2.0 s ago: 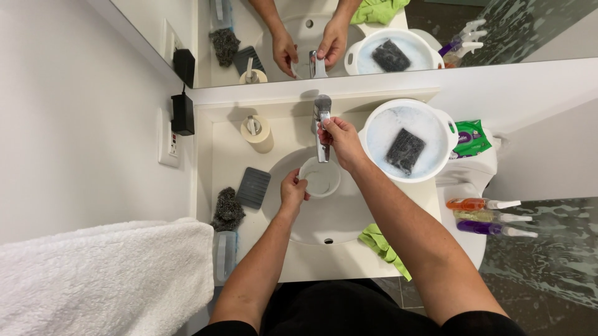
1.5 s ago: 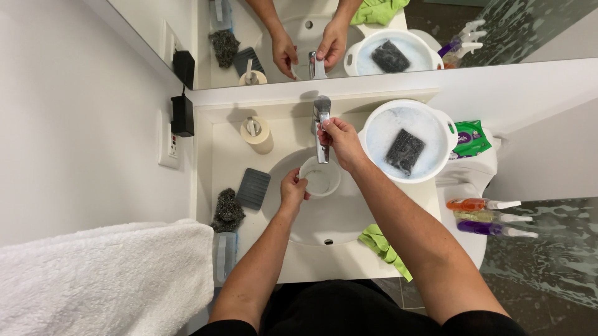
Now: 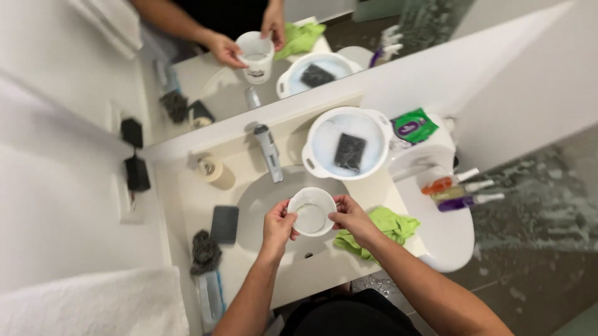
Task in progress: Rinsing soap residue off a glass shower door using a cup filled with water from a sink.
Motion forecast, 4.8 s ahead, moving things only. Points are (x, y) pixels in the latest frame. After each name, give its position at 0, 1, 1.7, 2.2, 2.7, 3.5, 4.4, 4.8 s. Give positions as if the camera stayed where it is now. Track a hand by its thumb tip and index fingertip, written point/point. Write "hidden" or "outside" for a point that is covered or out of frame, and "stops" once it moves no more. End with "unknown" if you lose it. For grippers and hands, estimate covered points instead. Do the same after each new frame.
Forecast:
white plastic cup: (311, 212) outside outside outside outside outside outside outside
left hand: (295, 213)/(296, 201) outside outside outside outside outside outside outside
right hand: (329, 215)/(329, 204) outside outside outside outside outside outside outside

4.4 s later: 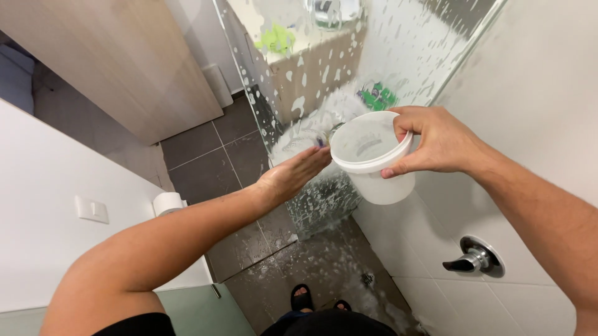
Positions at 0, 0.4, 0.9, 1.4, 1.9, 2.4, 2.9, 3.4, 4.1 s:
white plastic cup: (375, 156) (382, 158) (403, 153) (422, 142) (427, 145) (430, 145) (432, 144) (394, 154) (354, 175)
left hand: (301, 183)/(331, 161) (300, 189)/(332, 172) (314, 192)/(342, 171) (327, 182)/(354, 164) (340, 181)/(360, 163) (353, 174)/(374, 152) (364, 165)/(388, 143) (338, 174)/(359, 150) (292, 202)/(322, 187)
right hand: (388, 175)/(414, 148) (391, 175)/(423, 149) (411, 168)/(441, 146) (426, 154)/(454, 140) (428, 155)/(455, 141) (427, 153)/(453, 137) (425, 151)/(455, 133) (392, 164)/(418, 137) (352, 175)/(370, 139)

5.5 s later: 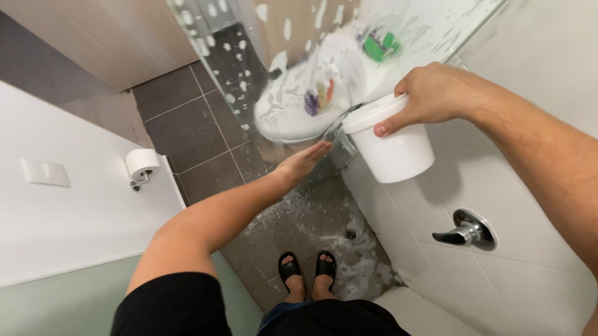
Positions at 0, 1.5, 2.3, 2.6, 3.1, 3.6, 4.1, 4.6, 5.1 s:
white plastic cup: (390, 140) (357, 167) (336, 170) (351, 157) (313, 180) (208, 199) (98, 141) (7, 52) outside
left hand: (299, 173)/(324, 154) (284, 184)/(296, 164) (287, 180)/(291, 178) (282, 182)/(285, 180) (301, 221)/(280, 173) (231, 236)/(162, 191) (123, 169)/(74, 146) (27, 72)/outside outside
right hand: (385, 137)/(406, 97) (348, 166)/(362, 135) (327, 168)/(342, 141) (349, 164)/(363, 138) (325, 212)/(344, 190) (233, 220)/(240, 200) (129, 161)/(120, 138) (28, 41)/(21, 20) outside

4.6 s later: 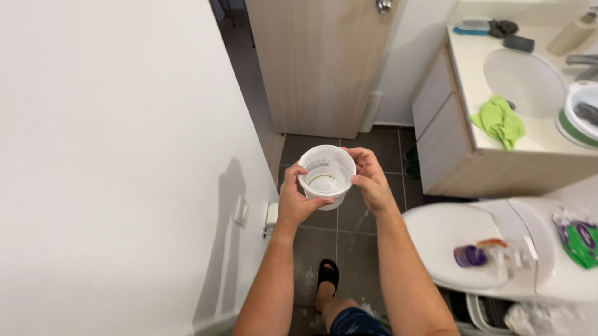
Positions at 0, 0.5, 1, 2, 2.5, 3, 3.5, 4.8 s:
white plastic cup: (326, 175) outside outside outside outside outside outside hidden
chrome faucet lever: (584, 60) (584, 60) (584, 60) (584, 60) (584, 60) (577, 24) (593, 6) outside
left hand: (334, 202)/(306, 173) (324, 99)/(306, 76) (370, 33)/(361, 13) outside (513, 13)/(521, 3) (509, 26)/(518, 17) (508, 23)/(518, 15) (526, 40)/(517, 49)
right hand: (351, 179)/(350, 153) (341, 79)/(340, 63) (391, 21)/(396, 10) (515, 1)/outside (535, 18)/(548, 21) outside outside (523, 45)/(516, 41)

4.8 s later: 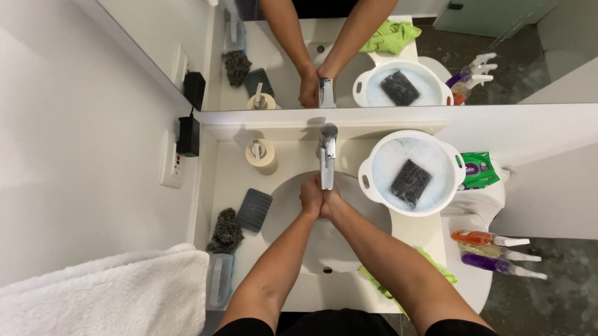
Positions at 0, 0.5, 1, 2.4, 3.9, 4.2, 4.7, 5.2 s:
chrome faucet lever: (329, 142) (329, 142) (329, 142) (329, 142) (317, 134) (316, 135) (314, 135) (322, 127)
left hand: (319, 171)/(323, 177) (326, 183)/(329, 184) (326, 180)/(328, 186) (310, 162)/(318, 164) (319, 165)/(325, 167) (320, 165)/(325, 167) stops
right hand: (324, 175)/(314, 179) (320, 175)/(308, 181) (325, 176)/(318, 184) (315, 166)/(305, 170) (317, 128)/(315, 140) (317, 127)/(315, 141) (316, 130)/(314, 144) (330, 171)/(321, 166)

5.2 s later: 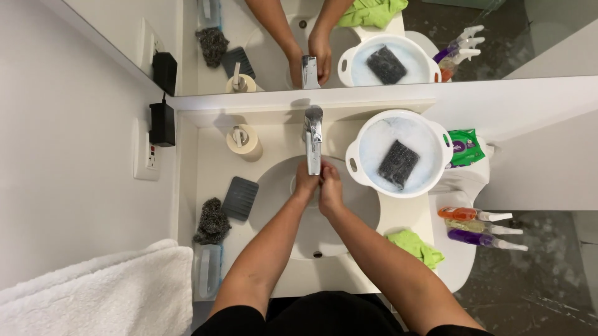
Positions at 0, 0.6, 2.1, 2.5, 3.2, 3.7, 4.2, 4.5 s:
white plastic cup: (307, 191) hidden (312, 181) (313, 179) (312, 176) stops
left hand: (321, 157)/(323, 166) (313, 156)/(319, 161) (304, 184)/(297, 177) (303, 180)/(297, 174) (301, 178)/(295, 172) (300, 178)/(294, 172) (300, 179)/(293, 171) (292, 170)/(284, 167)
right hand: (329, 166)/(320, 161) (318, 157)/(310, 163) (308, 156)/(303, 159) (312, 155)/(307, 152) (328, 179)/(327, 175) (327, 179)/(326, 174) (327, 178)/(325, 174) (334, 173)/(333, 168)

